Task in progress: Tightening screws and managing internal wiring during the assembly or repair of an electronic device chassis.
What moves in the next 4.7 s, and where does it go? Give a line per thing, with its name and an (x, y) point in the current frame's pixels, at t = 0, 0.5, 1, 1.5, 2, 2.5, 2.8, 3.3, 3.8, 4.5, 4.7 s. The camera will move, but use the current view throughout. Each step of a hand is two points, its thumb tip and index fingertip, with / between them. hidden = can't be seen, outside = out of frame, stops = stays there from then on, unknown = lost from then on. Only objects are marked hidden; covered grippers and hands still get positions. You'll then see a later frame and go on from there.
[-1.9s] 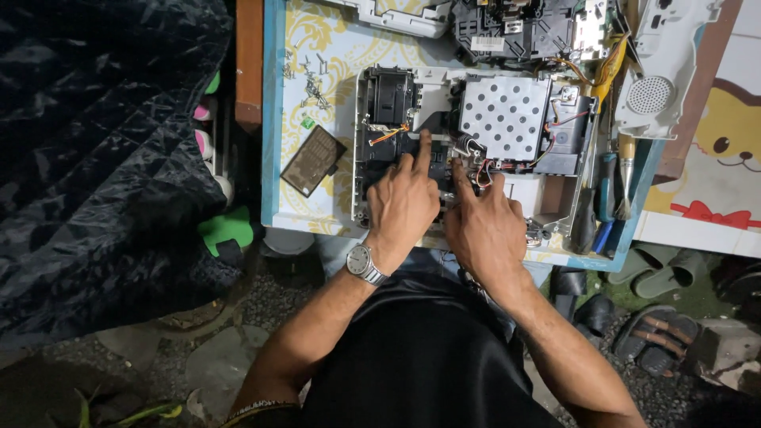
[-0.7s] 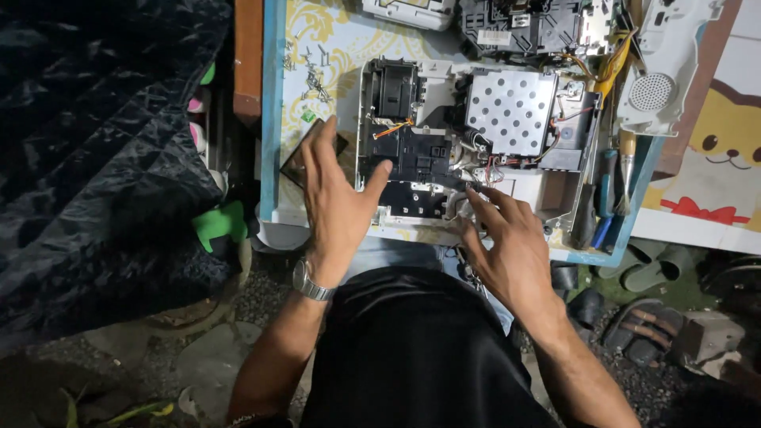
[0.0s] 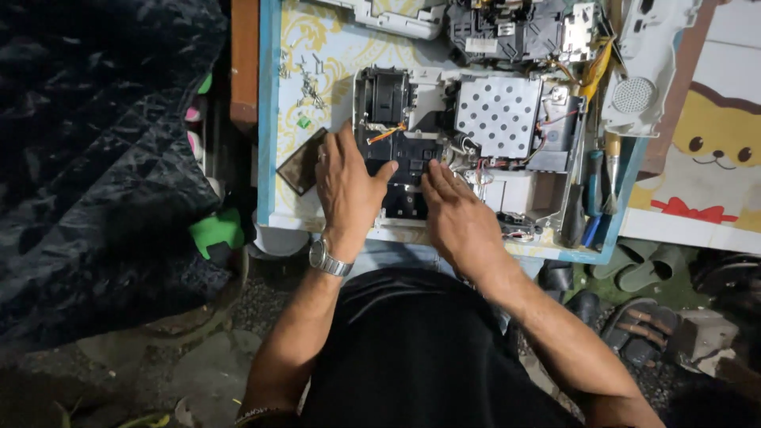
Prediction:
left hand: (396, 169)/(349, 124) (395, 147)/(374, 114) (439, 134)/(442, 151) (441, 128)/(440, 145) (417, 133)/(429, 132) (425, 144)/(422, 159) (376, 123)/(389, 91) (391, 173)/(327, 112) (392, 172)/(325, 109) (399, 167)/(338, 114) (398, 166)/(340, 114)
right hand: (433, 209)/(423, 175) (496, 201)/(497, 176) (555, 173)/(563, 151) (549, 170)/(563, 148) (551, 177)/(562, 152) (552, 179)/(567, 154) (563, 191)/(578, 168) (512, 217)/(512, 208) (441, 223)/(457, 187) (449, 199)/(446, 170) (447, 194)/(446, 154)

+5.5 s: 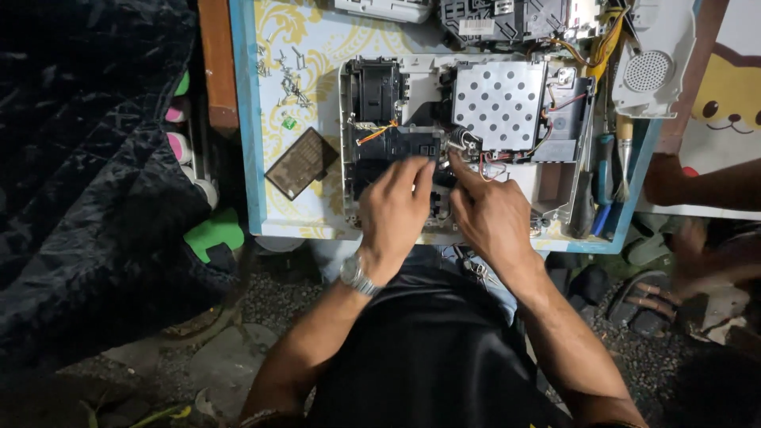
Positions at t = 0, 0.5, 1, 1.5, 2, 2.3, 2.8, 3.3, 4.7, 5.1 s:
left hand: (434, 166)/(430, 162) (438, 150)/(427, 149) (443, 149)/(430, 149) (436, 148)/(425, 148) (434, 145)/(424, 147) (434, 143)/(423, 146) (435, 146)/(425, 147) (436, 147)/(426, 148) (440, 153)/(429, 152) (440, 151)/(428, 151)

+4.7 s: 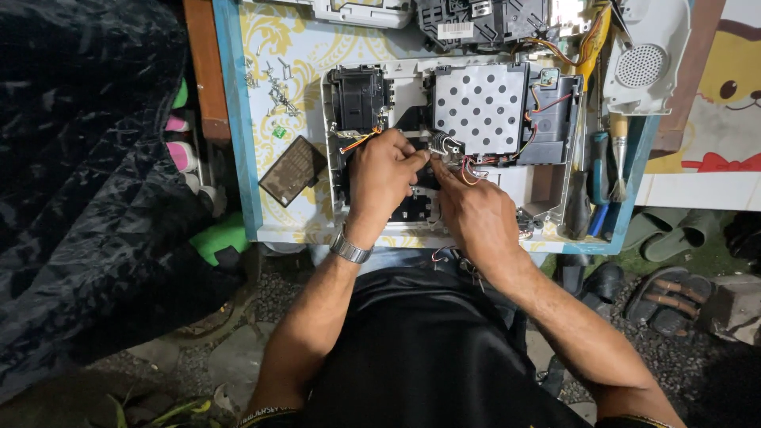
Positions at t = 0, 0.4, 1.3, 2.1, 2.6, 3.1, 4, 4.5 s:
left hand: (427, 157)/(417, 156) (427, 155)/(416, 155) (425, 150)/(416, 147) (419, 175)/(431, 151) (394, 195)/(413, 171) (417, 412)/(452, 416) (420, 161)/(424, 150) (422, 158)/(424, 142)
right hand: (452, 191)/(434, 163) (453, 191)/(436, 162) (450, 190)/(436, 161) (447, 188)/(442, 167) (443, 195)/(439, 177) (465, 230)/(464, 226) (428, 192)/(435, 169) (430, 182)/(427, 160)

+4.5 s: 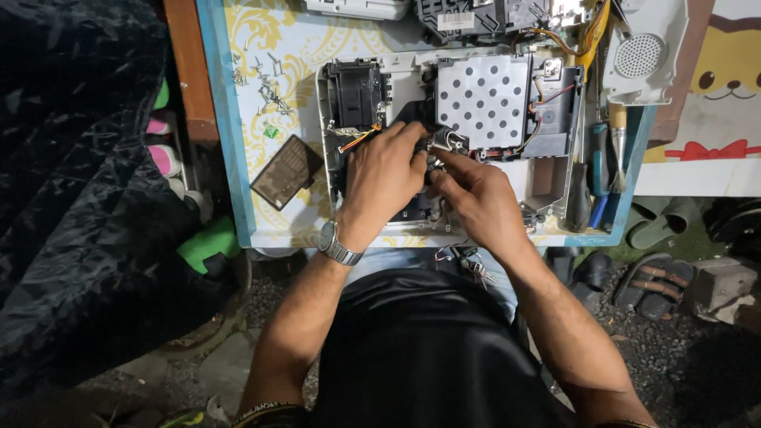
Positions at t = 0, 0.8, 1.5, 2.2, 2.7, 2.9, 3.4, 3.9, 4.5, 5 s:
open white projector chassis: (446, 140) (447, 136) (463, 152) (479, 168) (483, 174) (482, 173) (478, 166) (480, 176) (484, 180) (487, 180)
left hand: (423, 154)/(424, 137) (346, 120)/(313, 100) (347, 143)/(312, 94) (418, 234)/(328, 142) (441, 240)/(338, 155) (423, 220)/(319, 144) (390, 205)/(295, 132) (406, 239)/(312, 171) (412, 247)/(323, 185) (419, 258)/(337, 197)
right hand: (432, 178)/(428, 156) (455, 212)/(450, 201) (576, 169)/(589, 138) (588, 179)/(606, 151) (592, 196)/(610, 159) (592, 195)/(610, 158) (471, 221)/(464, 209) (471, 204)/(459, 199) (483, 209)/(464, 210) (477, 207)/(466, 233)

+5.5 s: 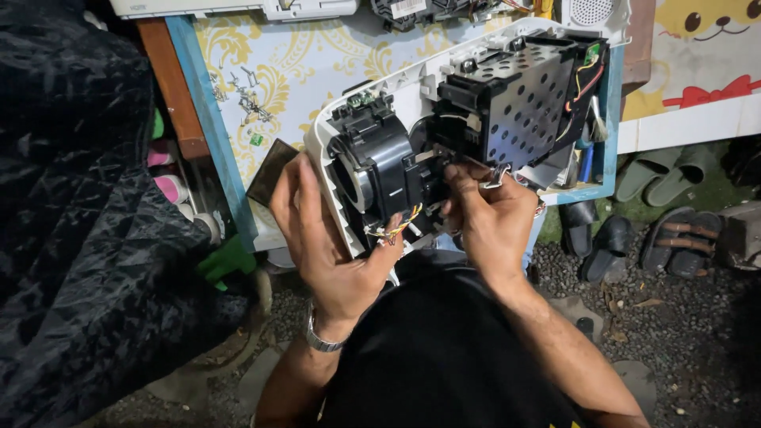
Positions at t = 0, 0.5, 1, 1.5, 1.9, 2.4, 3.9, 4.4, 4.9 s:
open white projector chassis: (453, 143) (453, 140) (451, 140) (449, 139) (442, 139) (442, 140) (419, 131) (417, 125) (420, 122)
left hand: (398, 214)/(301, 165) (398, 213)/(299, 160) (388, 213)/(297, 162) (385, 210)/(296, 156) (379, 206)/(291, 153) (379, 208)/(293, 159) (344, 158)/(273, 111) (340, 145)/(277, 100) (344, 130)/(280, 87)
right hand: (454, 169)/(449, 177) (460, 173)/(448, 179) (448, 170)/(443, 182) (448, 166)/(442, 178) (446, 165)/(440, 182) (448, 163)/(435, 171) (410, 152)/(407, 146) (475, 155)/(471, 139) (420, 182)/(418, 162)

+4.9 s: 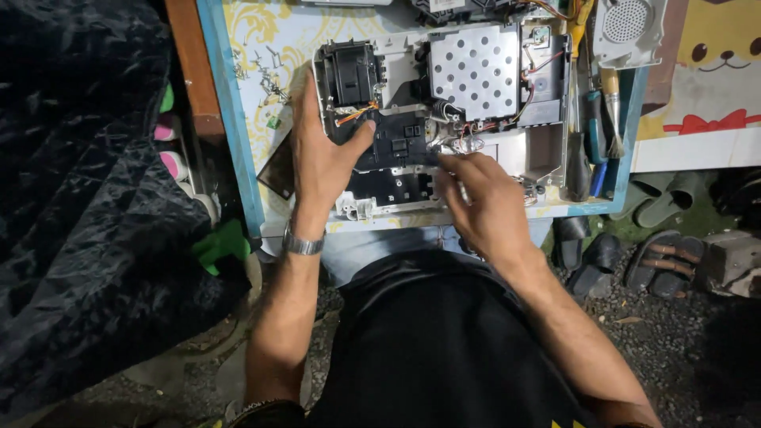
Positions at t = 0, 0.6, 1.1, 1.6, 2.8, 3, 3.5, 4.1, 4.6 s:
left hand: (368, 121)/(309, 70) (408, 138)/(422, 121) (398, 140)/(406, 125) (400, 136)/(406, 129) (420, 128)/(419, 127) (419, 122)/(418, 125) (408, 127)/(413, 137) (417, 124)/(413, 128) (416, 128)/(417, 126)
right hand: (442, 180)/(441, 159) (435, 158)/(430, 132) (439, 161)/(430, 128) (437, 162)/(429, 127) (436, 173)/(427, 137) stops

